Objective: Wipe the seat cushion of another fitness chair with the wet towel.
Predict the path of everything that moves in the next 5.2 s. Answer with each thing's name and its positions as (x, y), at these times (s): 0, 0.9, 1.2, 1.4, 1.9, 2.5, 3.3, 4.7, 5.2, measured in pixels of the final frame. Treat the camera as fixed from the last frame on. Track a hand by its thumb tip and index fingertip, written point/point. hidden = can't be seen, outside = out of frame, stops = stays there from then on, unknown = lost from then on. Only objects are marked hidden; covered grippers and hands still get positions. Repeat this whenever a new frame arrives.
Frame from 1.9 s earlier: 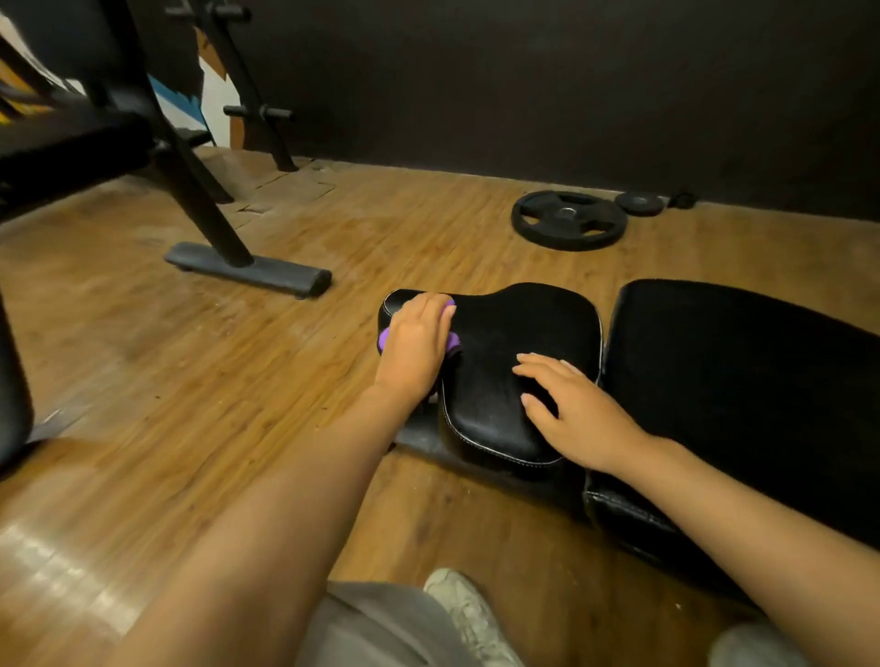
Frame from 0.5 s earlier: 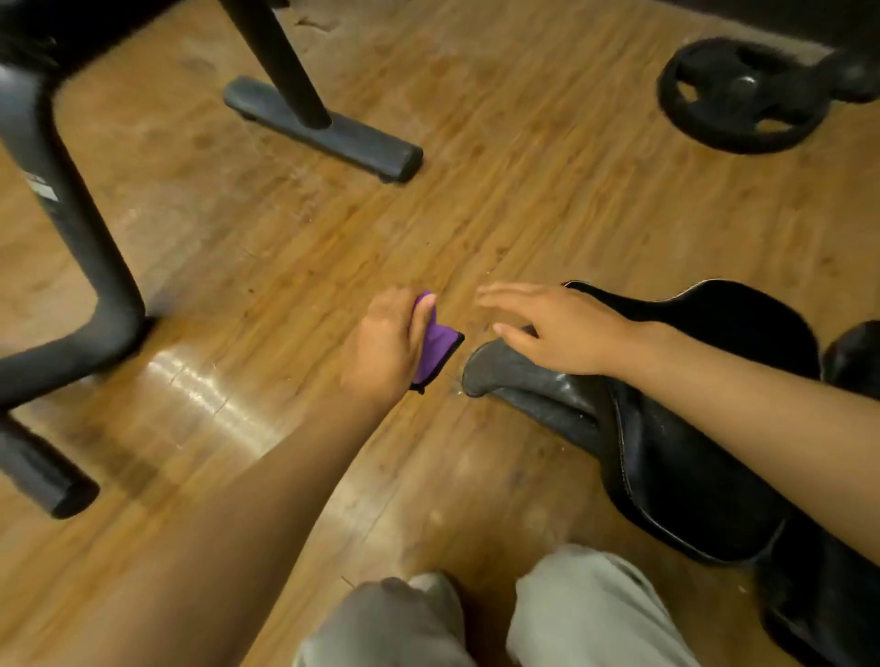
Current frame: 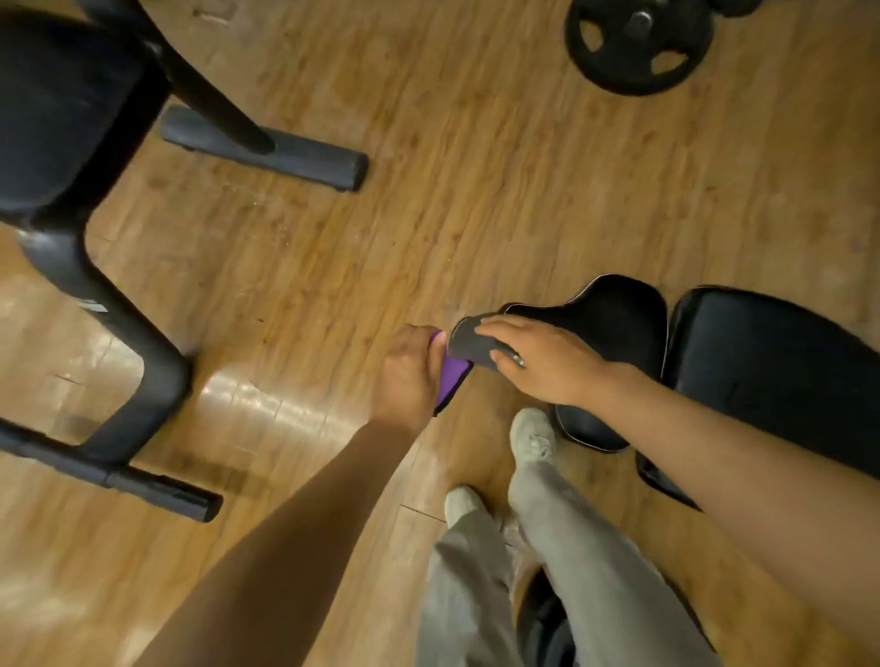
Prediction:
purple towel with black trim: (447, 371) (537, 78) outside outside outside outside outside outside outside
left hand: (434, 336)/(438, 348) (563, 47)/(556, 69) outside outside outside outside outside outside outside
right hand: (494, 349)/(477, 319) (633, 145)/(637, 134) (624, 80)/(643, 78) (678, 66)/(697, 74) outside outside outside outside outside

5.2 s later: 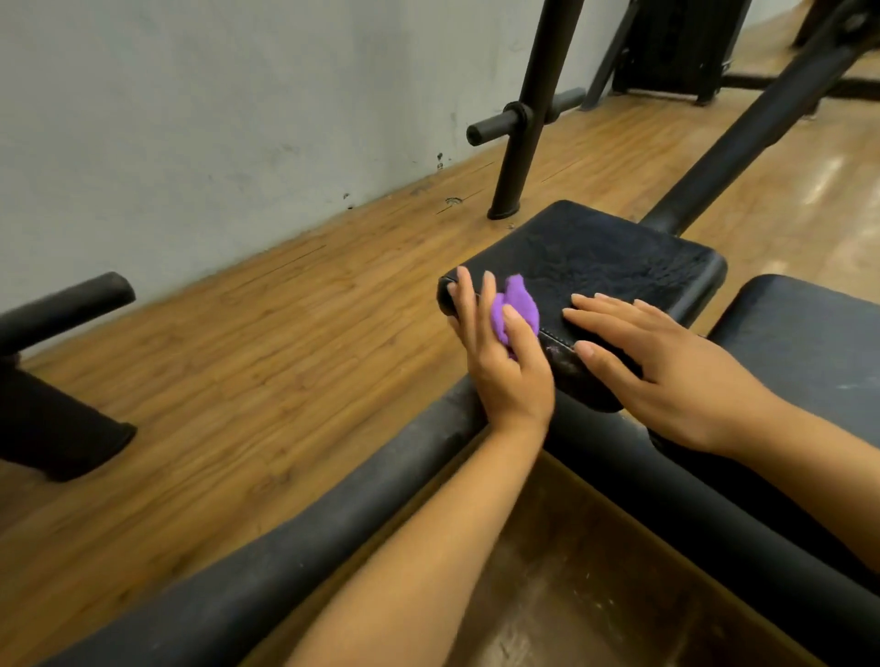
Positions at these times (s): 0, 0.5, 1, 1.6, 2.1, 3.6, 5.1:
purple towel with black trim: (516, 309) (571, 349) (610, 371) (588, 362) (745, 429) (694, 483) (696, 467)
left hand: (507, 304)/(485, 274) (575, 355)/(531, 317) (630, 379)/(571, 334) (616, 366)/(560, 316) (780, 447)/(722, 354) (602, 397)/(583, 326) (621, 384)/(588, 330)
right hand: (580, 342)/(557, 296) (590, 326)/(559, 299) (609, 313)/(572, 303) (617, 312)/(585, 308) (778, 364)/(734, 340) (734, 488)/(752, 416) (706, 466)/(775, 400)

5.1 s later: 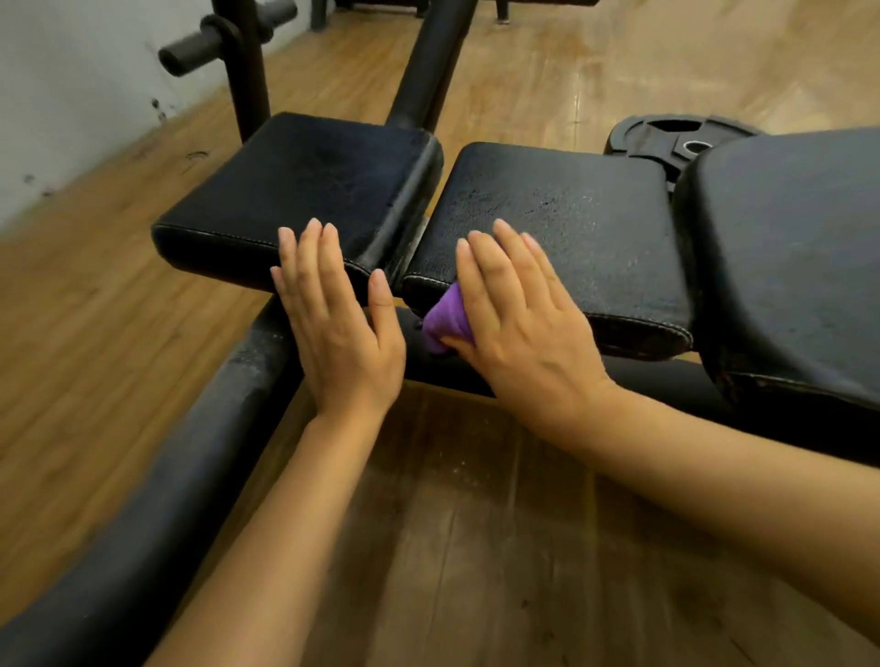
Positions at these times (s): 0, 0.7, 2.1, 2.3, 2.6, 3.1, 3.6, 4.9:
purple towel with black trim: (450, 316) (488, 329) outside (725, 358) outside outside outside outside
left hand: (371, 271)/(326, 230) (381, 266)/(347, 224) (632, 315)/(621, 265) (634, 318)/(621, 268) (636, 321)/(620, 268) (633, 320)/(616, 273) outside outside
right hand: (457, 312)/(481, 236) (491, 322)/(506, 249) (870, 434)/outside (733, 339)/(782, 323) outside (816, 419)/outside outside outside

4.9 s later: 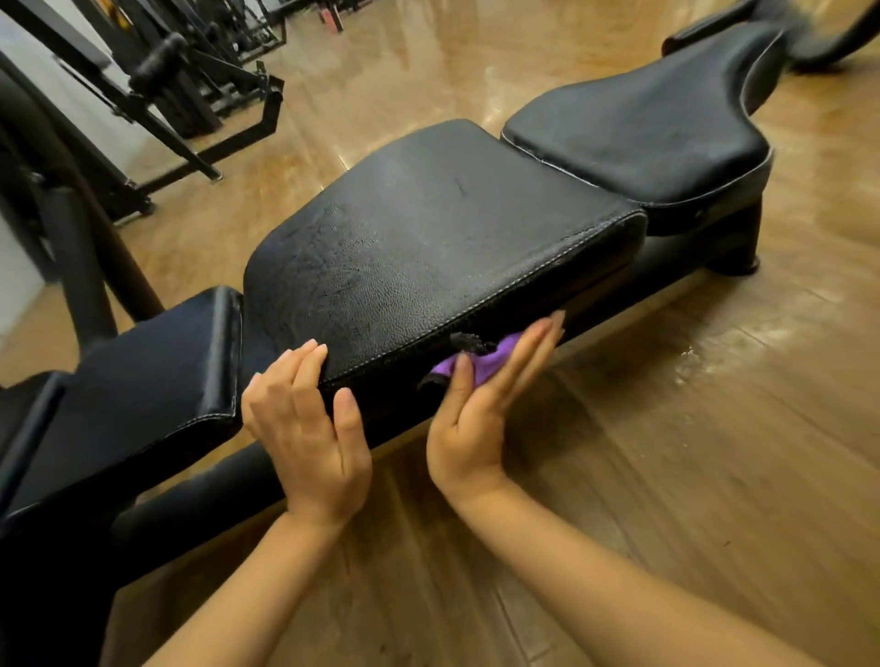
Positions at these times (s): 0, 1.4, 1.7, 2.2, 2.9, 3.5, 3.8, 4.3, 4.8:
purple towel with black trim: (481, 360) (567, 290) (642, 223) (696, 191) (713, 194) (713, 115) (731, 146) (725, 137) (730, 114)
left hand: (340, 384)/(319, 342) (344, 386)/(325, 346) (395, 322)/(383, 301) (611, 168)/(584, 155) (609, 178)/(584, 154) (603, 188)/(588, 160) (601, 188)/(584, 159) (602, 190)/(581, 160) (693, 108)/(659, 89)
right hand: (466, 351)/(533, 323) (554, 271)/(607, 255) (638, 203)/(668, 177) (697, 171)/(773, 159) (702, 171)/(773, 176) (718, 76)/(722, 126) (730, 127)/(786, 118) (730, 105)/(764, 110) (741, 77)/(778, 85)

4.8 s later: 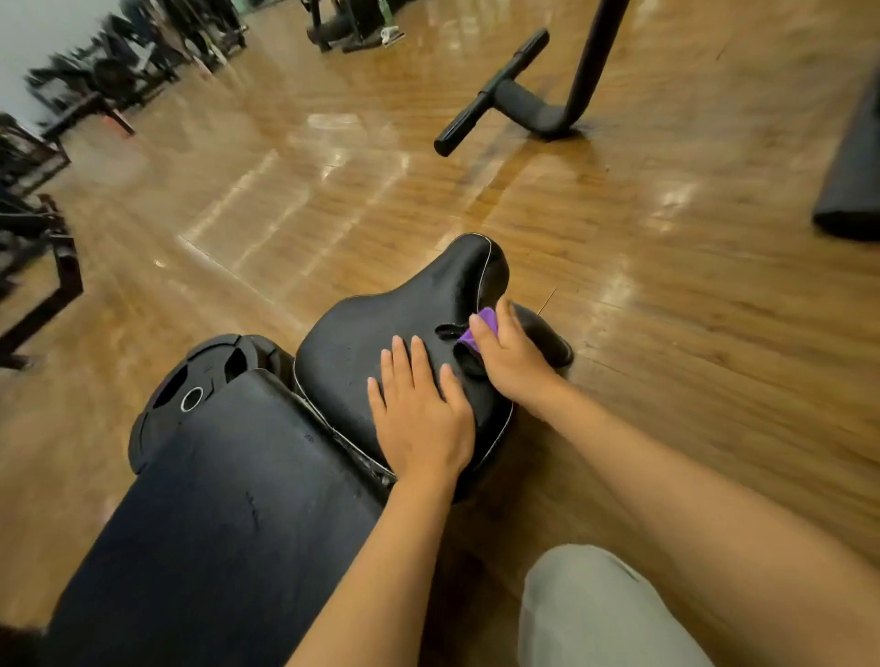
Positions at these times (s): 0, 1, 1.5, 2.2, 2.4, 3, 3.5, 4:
purple towel with black trim: (478, 333) (485, 251) (512, 394) (511, 429) (505, 419) (514, 405) (652, 409) hidden
left hand: (441, 365)/(410, 334) (445, 367)/(413, 331) (443, 369)/(413, 335) (439, 368)/(410, 334) (440, 369)/(409, 334) (442, 368)/(412, 338) (522, 435)/(510, 426) unknown
right hand: (471, 315)/(506, 290) (479, 241)/(513, 224) (495, 391)/(513, 344) (486, 425)/(536, 394) (489, 406)/(524, 369) (490, 401)/(518, 359) (605, 400)/(624, 341) unknown

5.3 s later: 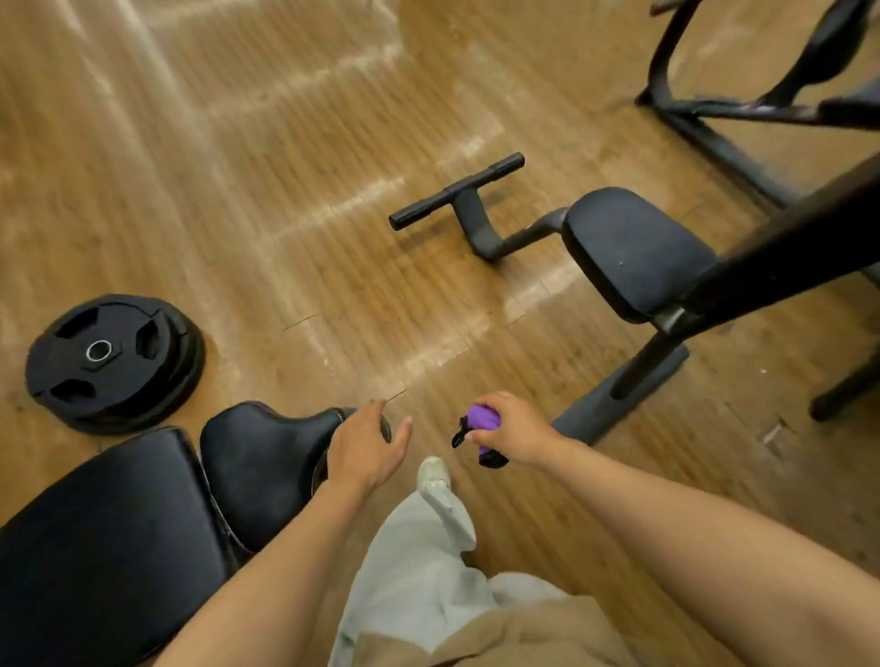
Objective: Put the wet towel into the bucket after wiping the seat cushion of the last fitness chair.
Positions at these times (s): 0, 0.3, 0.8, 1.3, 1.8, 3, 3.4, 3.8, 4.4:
purple towel with black trim: (483, 426) (444, 304) (347, 149) (222, 57) outside outside outside outside outside
left hand: (410, 415)/(389, 404) (383, 319)/(360, 308) (290, 166)/(265, 178) (166, 61)/(146, 83) outside/(48, 4) outside outside outside outside
right hand: (464, 433)/(472, 406) (429, 309)/(437, 296) (339, 152)/(341, 149) (215, 59)/(215, 57) outside outside outside outside outside

